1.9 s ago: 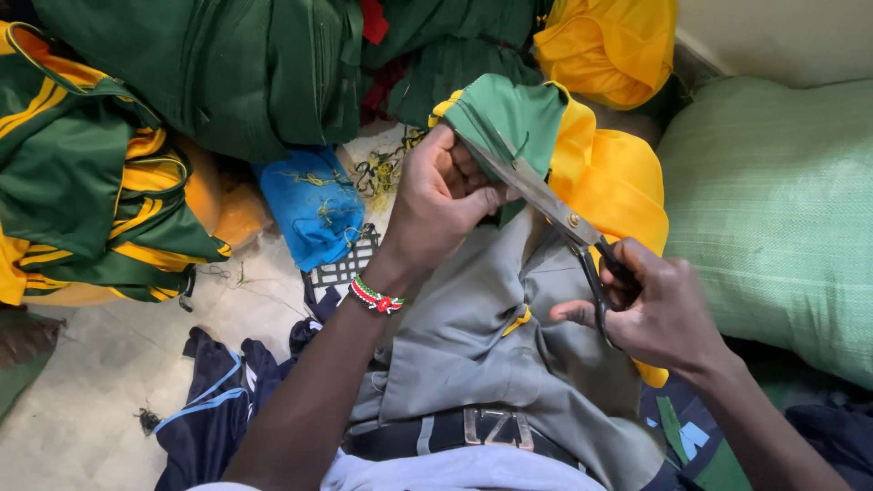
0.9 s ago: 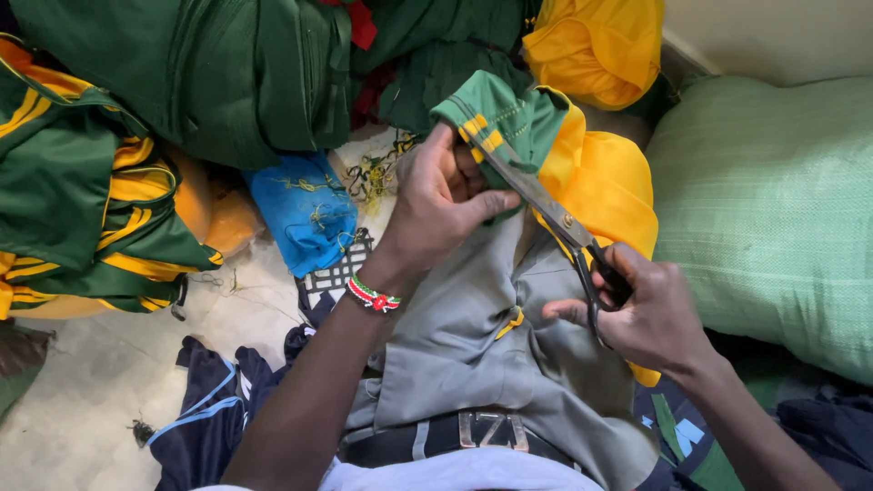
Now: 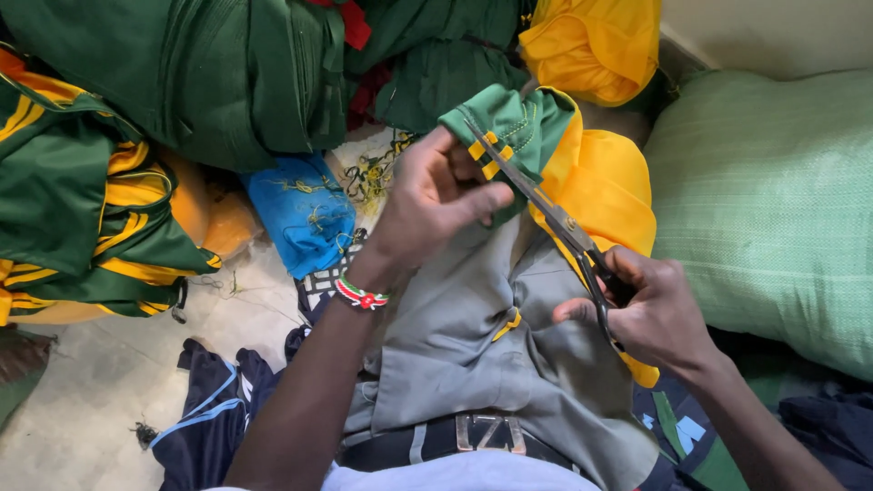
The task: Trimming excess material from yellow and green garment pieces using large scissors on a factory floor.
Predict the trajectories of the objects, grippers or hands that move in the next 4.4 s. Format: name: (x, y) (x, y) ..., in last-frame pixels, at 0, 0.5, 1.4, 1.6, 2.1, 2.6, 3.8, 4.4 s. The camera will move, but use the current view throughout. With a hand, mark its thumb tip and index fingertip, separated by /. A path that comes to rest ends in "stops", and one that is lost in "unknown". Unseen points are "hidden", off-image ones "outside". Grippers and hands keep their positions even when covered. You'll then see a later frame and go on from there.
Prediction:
large black-handled scissors: (567, 226) (570, 226) (575, 232) (574, 229) (565, 236) (574, 232) (571, 240) (588, 237)
left hand: (511, 198)/(497, 140) (515, 206)/(491, 160) (516, 175)/(507, 138) (526, 200)/(501, 144) (522, 203)/(497, 164) (533, 203)/(510, 153) (542, 230)/(509, 197) (503, 163)/(507, 156)
right hand: (559, 312)/(600, 295) (551, 321)/(599, 295) (561, 318)/(608, 301) (554, 323)/(605, 295) (547, 336)/(594, 297) (566, 320)/(607, 303) (566, 320)/(610, 311) (566, 318)/(614, 306)

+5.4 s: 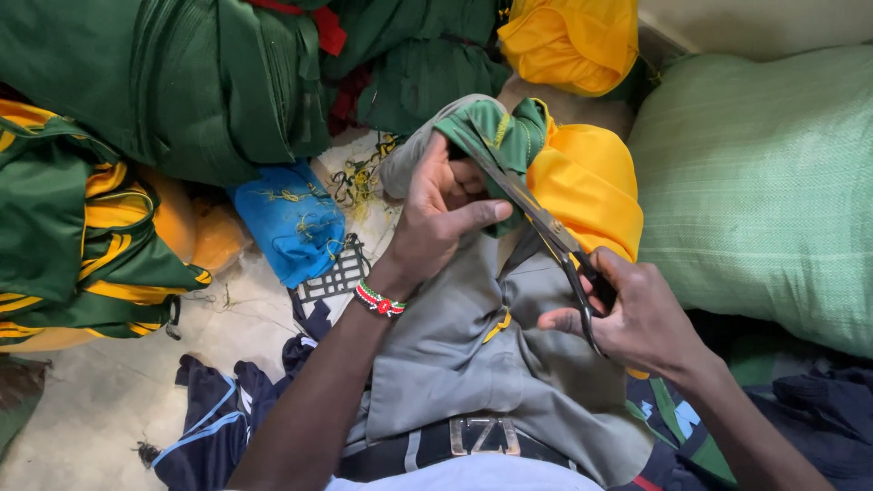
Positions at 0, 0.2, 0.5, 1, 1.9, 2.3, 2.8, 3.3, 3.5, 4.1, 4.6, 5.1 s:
large black-handled scissors: (554, 229) (548, 233) (547, 232) (549, 233) (597, 204) (630, 184) (641, 249) (631, 282) (620, 284) (567, 153) (547, 177) (547, 195)
yellow jersey with green sleeves and collar: (558, 172) (556, 171) (554, 171) (556, 172) (551, 190) (581, 151) (545, 229) (536, 224) (521, 224) (512, 215) stops
left hand: (509, 209)/(480, 118) (482, 184)/(464, 129) (463, 158)/(465, 137) (480, 175)/(482, 142) (437, 144)/(414, 111) (556, 40)/(548, 34) (391, 274)/(402, 269) (421, 143)/(398, 162) (372, 174)/(355, 187) (441, 139)/(446, 145) (422, 152)/(433, 160) (417, 156)/(422, 167)
right hand: (543, 327)/(586, 296) (541, 328)/(585, 299) (540, 326)/(583, 301) (535, 331)/(580, 300) (576, 280)/(615, 279) (604, 258)/(616, 259) (616, 321)/(634, 326) (622, 354)/(627, 349) (623, 356)/(632, 355) (585, 227)/(596, 217) (575, 237)/(592, 228) (602, 256)/(610, 232)

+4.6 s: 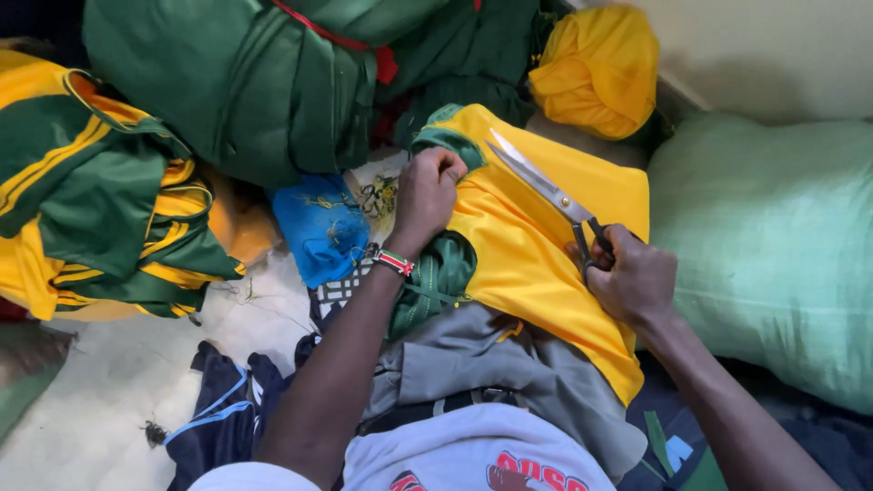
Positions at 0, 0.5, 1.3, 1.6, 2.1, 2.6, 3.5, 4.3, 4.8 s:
large black-handled scissors: (563, 203) (562, 220) (559, 216) (560, 223) (562, 229) (607, 218) (564, 221) (598, 238) (612, 243)
yellow jersey with green sleeves and collar: (529, 232) (530, 235) (530, 235) (530, 238) (530, 243) (530, 236) (535, 253) (518, 232) (522, 226)
left hand: (457, 167)/(465, 175) (451, 169)/(454, 180) (467, 177)/(468, 164) (469, 176)/(475, 178) (461, 176)/(468, 176) (475, 171)/(478, 148) (482, 166)/(484, 171) (407, 190)/(396, 162) (426, 198)/(431, 183)
right hand: (583, 260)/(599, 253) (606, 280)/(615, 258) (596, 285)/(608, 266) (596, 292)/(605, 278) (586, 294)/(601, 277) (591, 277)/(621, 282) (593, 281)/(606, 264) (591, 293)/(625, 291) (601, 303)/(632, 302)

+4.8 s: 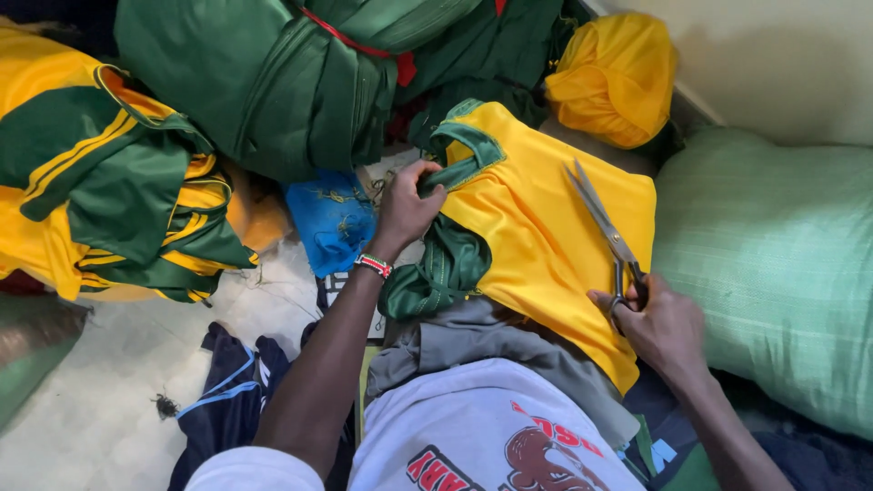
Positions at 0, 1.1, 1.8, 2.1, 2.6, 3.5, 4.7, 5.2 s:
large black-handled scissors: (617, 244) (654, 284) (661, 244) (586, 234) (569, 238) (568, 215) (565, 230) (569, 232)
yellow jersey with green sleeves and collar: (532, 221) (554, 228) (572, 224) (568, 213) (571, 215) (569, 216) (567, 208) (565, 206)
left hand: (439, 188)/(445, 174) (460, 190)/(462, 176) (463, 203)/(471, 183) (468, 206)/(473, 209) (459, 224)/(470, 220) (483, 192)/(481, 180) (463, 190)/(464, 191) (459, 191)/(465, 189)
right hand: (602, 301)/(632, 303) (647, 353)/(655, 330) (647, 311)/(676, 308) (638, 296)/(646, 275) (614, 284)/(632, 274) (589, 278)/(597, 267) (605, 284)/(622, 262) (610, 294)/(619, 280)

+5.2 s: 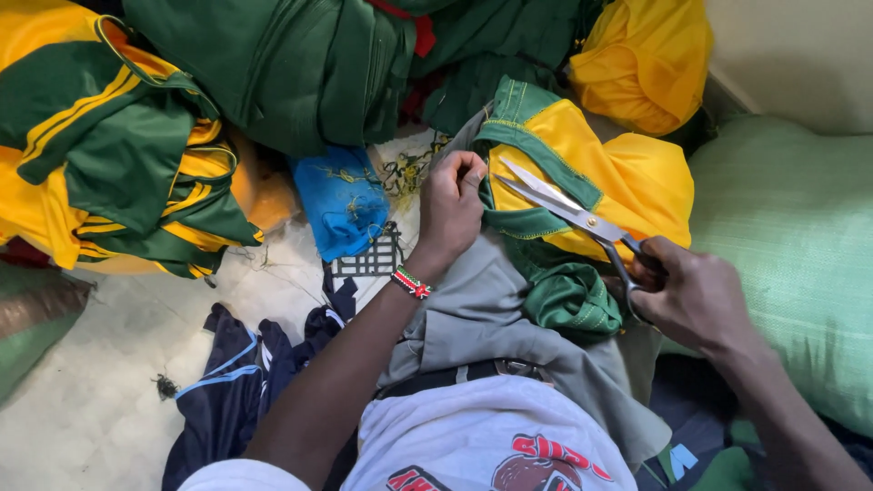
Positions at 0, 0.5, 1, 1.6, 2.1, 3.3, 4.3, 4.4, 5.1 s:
large black-handled scissors: (592, 222) (590, 198) (558, 161) (645, 114) (603, 117) (636, 199) (607, 191) stops
yellow jersey with green sleeves and collar: (589, 194) (592, 196) (612, 193) (600, 194) (602, 202) (615, 210) (599, 202) stops
left hand: (479, 173)/(485, 172) (444, 168)/(452, 168) (495, 159)/(508, 159) (499, 145)/(496, 158) (543, 179)/(547, 157) (526, 148)/(531, 153) (457, 169)/(482, 156) (497, 172)/(515, 146) (493, 149)/(501, 150)
right hand: (634, 288)/(644, 274) (611, 265)/(633, 254) (551, 232)/(568, 223) (605, 173)/(622, 183) (578, 175)/(600, 186) (677, 266)/(708, 247) (652, 258)/(668, 247) stops

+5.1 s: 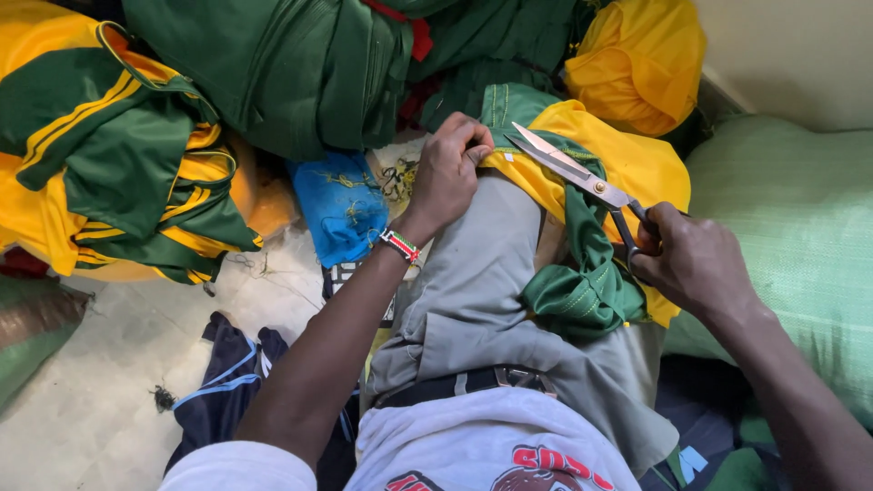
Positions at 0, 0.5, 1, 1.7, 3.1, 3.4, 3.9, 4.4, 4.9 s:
large black-handled scissors: (599, 187) (599, 188) (607, 176) (599, 172) (585, 164) (565, 168) (588, 189) (555, 220) (549, 199)
left hand: (480, 152)/(488, 152) (480, 157)/(490, 151) (482, 152)/(489, 156) (477, 147)/(483, 149) (475, 147)/(481, 144) (464, 151)/(476, 146) (425, 156)/(415, 200) (476, 128)/(483, 147) (479, 143)/(477, 138)
right hand: (641, 258)/(654, 243) (640, 258)/(653, 246) (645, 246)/(674, 229) (657, 228)/(682, 212) (648, 199)/(679, 179) (630, 194)/(654, 190) (582, 260)/(607, 255) (548, 289)/(574, 282) (540, 266)/(567, 261)

